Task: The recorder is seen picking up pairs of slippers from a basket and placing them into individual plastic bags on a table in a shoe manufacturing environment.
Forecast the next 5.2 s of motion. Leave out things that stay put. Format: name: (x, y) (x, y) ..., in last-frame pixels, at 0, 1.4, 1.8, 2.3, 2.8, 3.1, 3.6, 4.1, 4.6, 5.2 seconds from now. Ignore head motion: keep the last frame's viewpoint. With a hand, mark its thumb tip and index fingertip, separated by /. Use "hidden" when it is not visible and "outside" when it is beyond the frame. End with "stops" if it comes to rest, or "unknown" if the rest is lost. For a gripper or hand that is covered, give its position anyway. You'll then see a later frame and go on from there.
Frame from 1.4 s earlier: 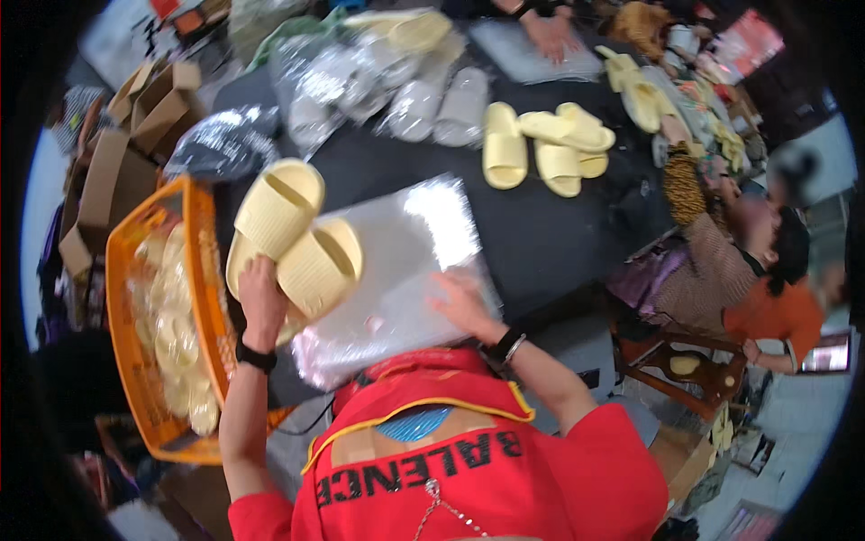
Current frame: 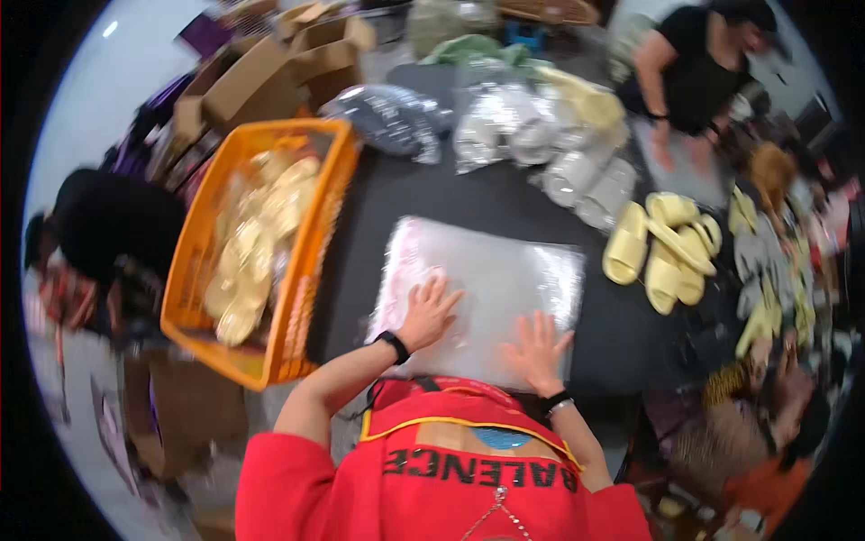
pair of yellow slippers: (257, 246) (251, 267) (229, 232) (417, 318) (484, 316) stops
clear plastic bag: hidden (254, 263) (215, 223) (417, 277) (478, 297) (473, 310) stops
left hand: (450, 322)/(458, 296) (280, 244)/(282, 246) (163, 220)/(169, 214) (304, 197)/(320, 168) (404, 203)/(404, 194) (390, 259)/(389, 252) (414, 298)/(412, 302) (438, 306)/(451, 297) (436, 269)/(441, 264) (487, 326)/(497, 308)
right hand: (503, 349)/(517, 320) (508, 362)/(525, 327) (503, 364)/(520, 331) (489, 360)/(505, 327) (538, 335)/(527, 328) (533, 345)/(541, 333) (535, 347)/(541, 335) (537, 344)/(541, 333) (540, 346)/(542, 335) (546, 364)/(545, 361)

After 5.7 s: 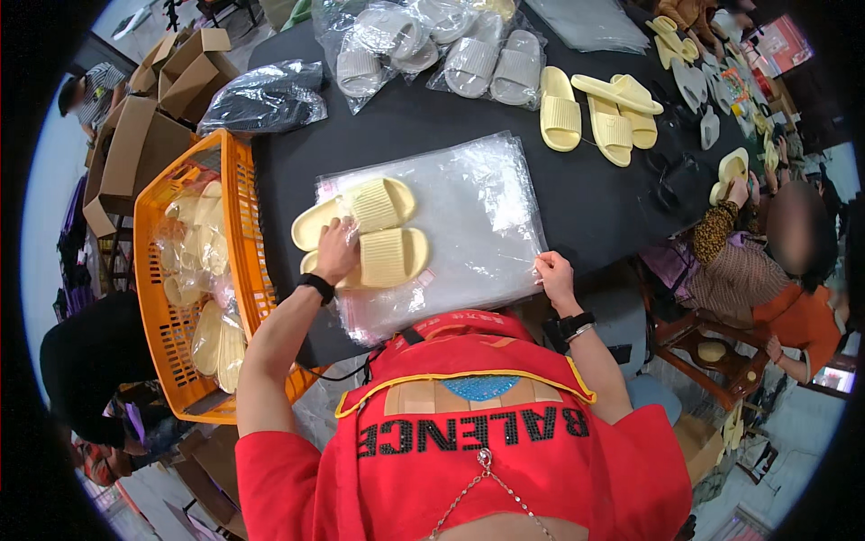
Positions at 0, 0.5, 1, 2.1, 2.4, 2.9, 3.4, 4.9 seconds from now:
pair of yellow slippers: (362, 234) (270, 184) (470, 217) (340, 226) (472, 205) (326, 200) (448, 228) (658, 122)
left hand: (355, 247)/(357, 236) (259, 197)/(254, 186) (470, 221)/(471, 211) (337, 239)/(335, 227) (475, 205)/(478, 190) (323, 199)/(322, 193) (435, 241)/(444, 229) (174, 320)/(175, 313)
right hand: (538, 260)/(537, 259) (537, 255)/(538, 247) (531, 258)/(533, 256) (472, 298)/(463, 255) (466, 299)/(464, 261) (471, 284)/(471, 246) (498, 256)/(493, 220) (483, 277)/(473, 253)

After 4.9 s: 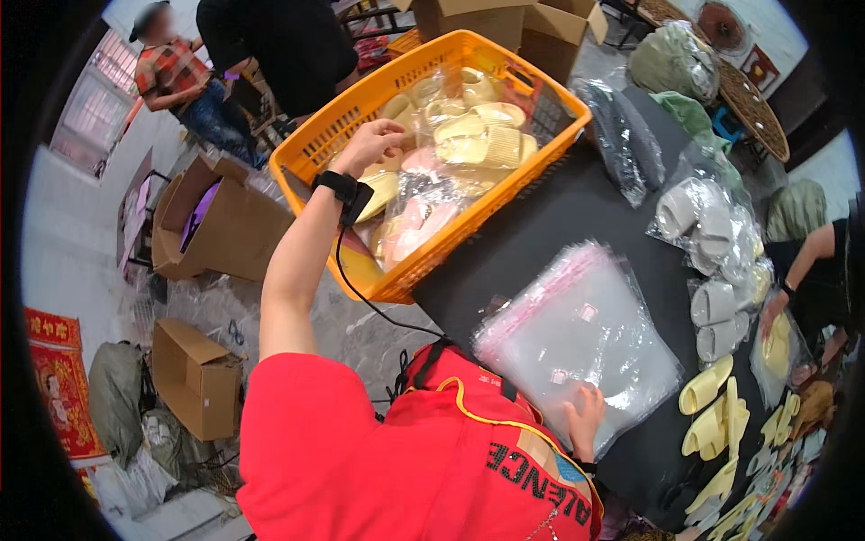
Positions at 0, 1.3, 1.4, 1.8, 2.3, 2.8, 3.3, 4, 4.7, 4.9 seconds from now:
pair of pink slippers: (416, 223) (417, 199) (412, 189) (544, 196) (609, 339) (581, 334) (617, 363) (600, 352) (607, 354) (607, 354)
clear plastic bag: (416, 216) (419, 199) (417, 187) (593, 221) (614, 336) (582, 325) (611, 351) (595, 341) stops
left hand: (403, 137)/(405, 134) (421, 214)/(413, 200) (413, 198)/(401, 186) (498, 233)/(490, 203) (625, 328)/(612, 307) (590, 338)/(595, 311) (614, 325)/(601, 320) (544, 338)/(555, 341) (584, 301)/(619, 265) (561, 309)/(598, 280)
right hand: (566, 409)/(581, 390) (595, 377)/(609, 361) (579, 366)/(602, 344) (568, 343)/(595, 316) (583, 352)/(587, 335) (559, 423)/(574, 408) (559, 423)/(572, 408) (600, 412)/(614, 406) (601, 413)/(607, 408) (603, 417)/(607, 411)

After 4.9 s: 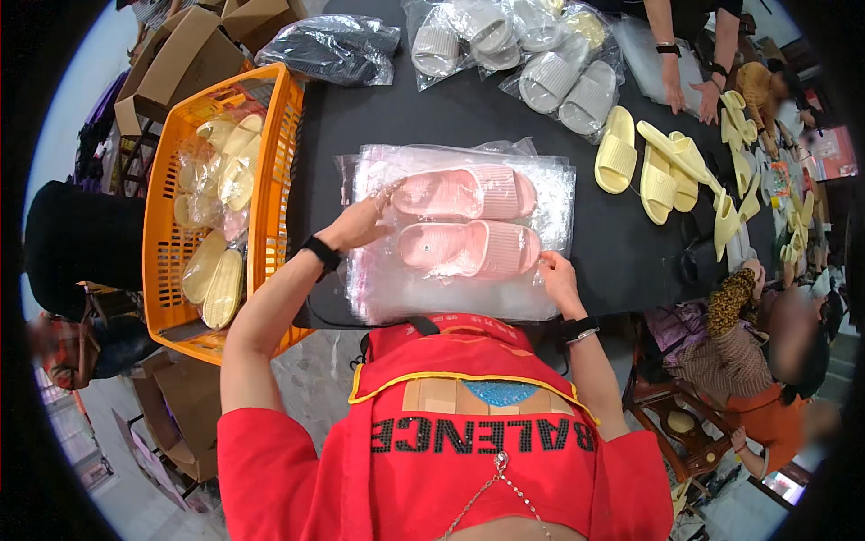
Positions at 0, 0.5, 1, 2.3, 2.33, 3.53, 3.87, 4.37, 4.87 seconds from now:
pair of pink slippers: (468, 222) (468, 222) (467, 219) (420, 212) (416, 207) (491, 223) (420, 178) (433, 242) (392, 193)
clear plastic bag: (443, 216) (444, 216) (450, 215) (463, 225) (465, 224) (455, 224) (458, 237) stops
left hand: (391, 225)/(395, 173) (390, 227)/(406, 212) (462, 224)/(464, 216) (418, 224)/(421, 214) (410, 218)/(411, 208) (498, 227)/(498, 216) (423, 181)/(421, 174) (428, 245)/(428, 235) (386, 213)/(392, 191)
right hand: (542, 264)/(543, 255) (542, 258)/(542, 253) (540, 263)/(540, 255) (536, 295)/(536, 291) (535, 297)/(536, 293) (528, 287)/(530, 272) (531, 282)/(535, 262) (498, 301)/(517, 258) (515, 272)/(530, 235)

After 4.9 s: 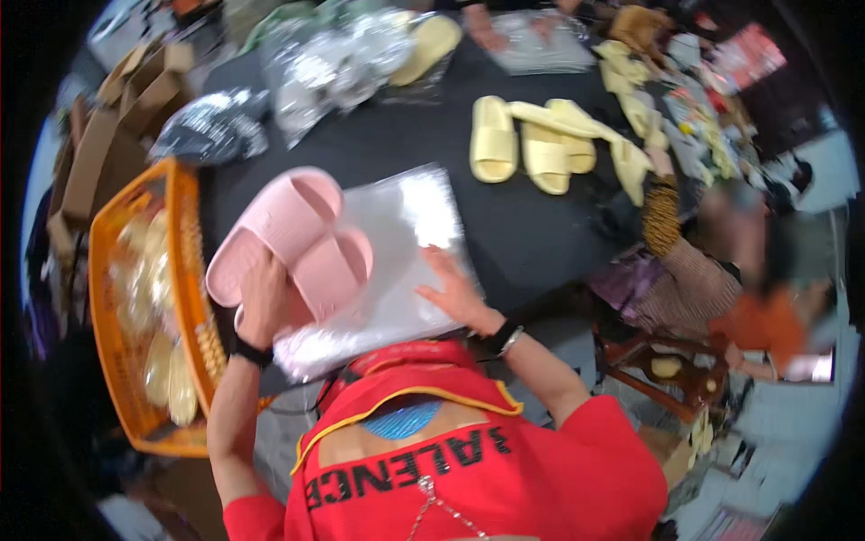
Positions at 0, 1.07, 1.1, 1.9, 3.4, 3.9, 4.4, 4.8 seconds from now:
pair of pink slippers: (291, 254) (556, 102) stops
pair of yellow slippers: (157, 264) (157, 264) (157, 264) (157, 264) (111, 320) (219, 245) (387, 244) (376, 254)
clear plastic bag: hidden hidden hidden (121, 322) (95, 324) (157, 262) (367, 266) (356, 275)
left hand: (281, 276)/(281, 254) (322, 307)/(321, 291) (316, 305)/(311, 286) (158, 282)/(144, 256) (62, 299)/(64, 286) (65, 258)/(78, 221) (300, 316)/(308, 316) (296, 313)/(302, 296)
right hand: (418, 293)/(421, 253) (428, 279)/(435, 243) (432, 276)/(444, 240) (431, 282)/(441, 240) (352, 356)/(352, 326) (401, 313)/(388, 299) (447, 273)/(447, 259) (449, 271)/(449, 259)

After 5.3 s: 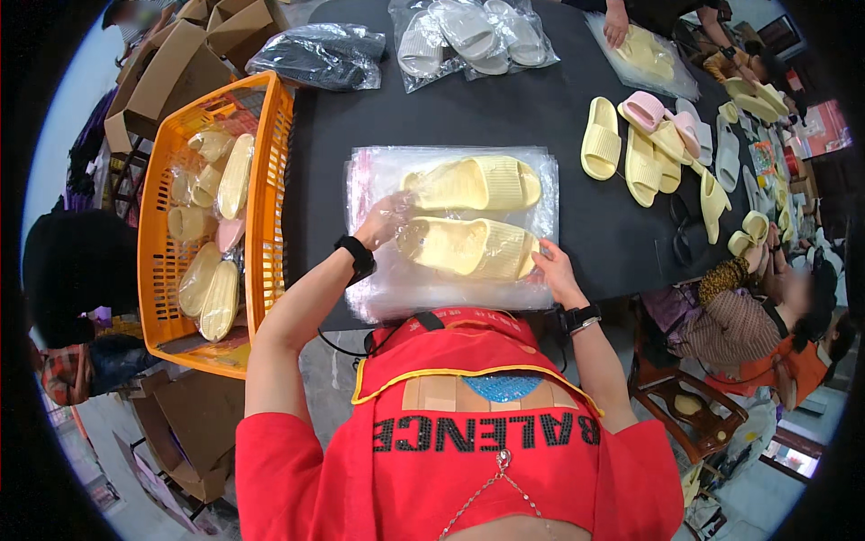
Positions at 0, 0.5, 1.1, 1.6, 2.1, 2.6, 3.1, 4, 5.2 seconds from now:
pair of yellow slippers: (470, 216) (465, 212) (461, 210) (386, 220) (310, 122) (450, 237) (474, 192) (431, 236) (714, 145)
left hand: (412, 217)/(413, 197) (454, 229)/(463, 199) (463, 215)/(464, 208) (376, 223)/(378, 217) (291, 129)/(287, 115) (443, 239)/(451, 229) (466, 194)/(470, 181) (424, 245)/(428, 232) (434, 261)/(445, 235)
right hand: (532, 253)/(534, 240) (536, 257)/(536, 250) (540, 247)/(537, 250) (557, 253)/(555, 257) (560, 249)/(560, 248) (549, 263)/(557, 257) (538, 271)/(541, 263) (486, 295)/(508, 244) (710, 179)/(718, 182)

